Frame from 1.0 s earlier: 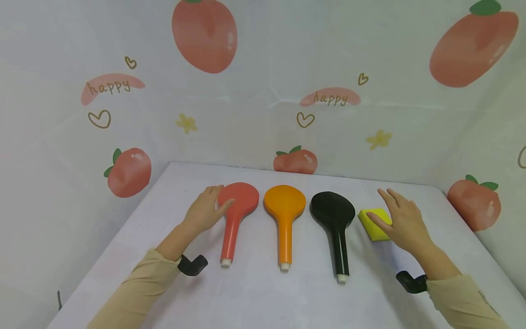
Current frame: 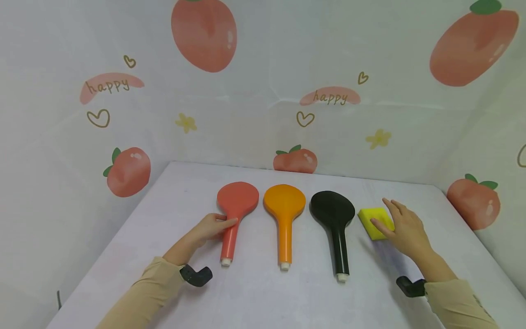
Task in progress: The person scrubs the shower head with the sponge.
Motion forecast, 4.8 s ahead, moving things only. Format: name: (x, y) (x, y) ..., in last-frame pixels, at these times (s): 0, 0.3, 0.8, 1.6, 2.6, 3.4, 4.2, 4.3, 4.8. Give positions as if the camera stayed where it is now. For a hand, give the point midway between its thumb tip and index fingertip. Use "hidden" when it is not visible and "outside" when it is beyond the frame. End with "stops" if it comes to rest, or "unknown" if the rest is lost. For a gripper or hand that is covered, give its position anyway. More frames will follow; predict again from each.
coral red shower head: (235, 212) (236, 212) (237, 207) (255, 202) (273, 202) (282, 209) stops
yellow sponge: (375, 224) (375, 224) (374, 222) (374, 221) (345, 189) (298, 201) (315, 191) (312, 192) (306, 199)
left hand: (227, 222) (233, 229) (237, 223) (253, 224) (271, 229) (283, 234) stops
right hand: (379, 211) (378, 214) (374, 218) (372, 227) (345, 199) (298, 220) (314, 207) (311, 209) (307, 215)

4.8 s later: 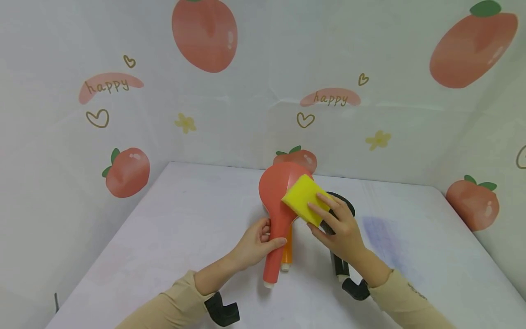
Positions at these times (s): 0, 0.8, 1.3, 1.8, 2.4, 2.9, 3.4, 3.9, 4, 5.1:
coral red shower head: (281, 207) (283, 210) (286, 210) (288, 212) (290, 214) (294, 216) (293, 218) (292, 218) (292, 219) (288, 209)
yellow sponge: (307, 200) (306, 197) (307, 193) (322, 182) (316, 178) (307, 178) (301, 180) (299, 184) (297, 186) (287, 214)
left hand: (282, 234) (283, 238) (284, 239) (285, 241) (286, 243) (289, 245) (289, 246) (287, 245) (288, 245) (286, 237)
right hand: (308, 216) (308, 212) (309, 209) (322, 195) (317, 192) (308, 190) (301, 193) (298, 200) (296, 202) (288, 231)

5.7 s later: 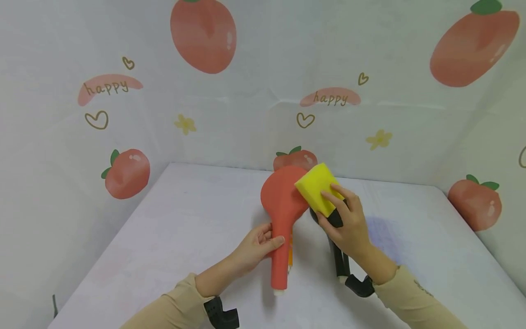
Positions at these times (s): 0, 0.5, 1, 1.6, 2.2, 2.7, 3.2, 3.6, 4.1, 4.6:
coral red shower head: (283, 211) (281, 205) (283, 210) (285, 210) (283, 207) (282, 203) (288, 205) (284, 203) (288, 201) (289, 202)
yellow sponge: (319, 189) (297, 212) (315, 195) (323, 183) (318, 187) (324, 184) (325, 171) (331, 176) (332, 167) (330, 169)
left hand: (284, 236) (285, 232) (284, 236) (286, 240) (284, 237) (282, 235) (283, 238) (279, 233) (277, 232) (272, 229)
right hand: (320, 205) (302, 231) (316, 215) (326, 201) (323, 203) (329, 194) (331, 177) (338, 182) (339, 174) (337, 176)

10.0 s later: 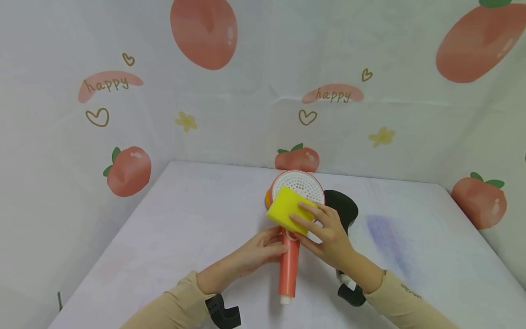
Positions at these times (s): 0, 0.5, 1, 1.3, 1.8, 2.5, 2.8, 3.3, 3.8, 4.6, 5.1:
coral red shower head: (294, 215) (297, 219) (298, 220) (297, 217) (296, 215) (294, 216) (293, 213) (291, 210) (289, 206) (285, 204) (283, 205)
yellow sponge: (292, 211) (295, 199) (305, 187) (288, 205) (319, 180) (303, 201) (325, 188) (318, 199) (320, 203) (303, 221) (302, 224)
left hand: (288, 238) (289, 241) (289, 242) (289, 241) (286, 240) (286, 238) (284, 236) (283, 233) (283, 228) (283, 226) (275, 215)
right hand: (291, 229) (295, 216) (303, 204) (290, 224) (316, 197) (305, 219) (322, 205) (320, 216) (320, 221) (304, 242) (304, 243)

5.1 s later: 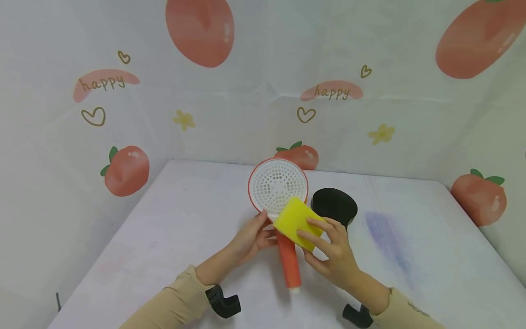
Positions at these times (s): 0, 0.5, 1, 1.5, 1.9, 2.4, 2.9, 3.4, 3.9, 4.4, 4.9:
coral red shower head: (280, 205) (282, 205) (278, 203) (278, 203) (275, 203) (273, 201) (267, 198) (266, 199) (257, 193) (262, 197) (267, 199)
yellow sponge: (299, 224) (296, 223) (288, 245) (293, 228) (297, 233) (296, 233) (287, 263) (291, 236) (290, 252) (291, 235) (294, 229)
left hand: (272, 214) (272, 214) (266, 207) (266, 212) (261, 207) (260, 206) (255, 203) (255, 206) (246, 199) (251, 204) (255, 204)
right hand: (301, 243) (296, 242) (294, 261) (297, 246) (303, 251) (301, 252) (292, 280) (296, 256) (296, 271) (295, 253) (298, 247)

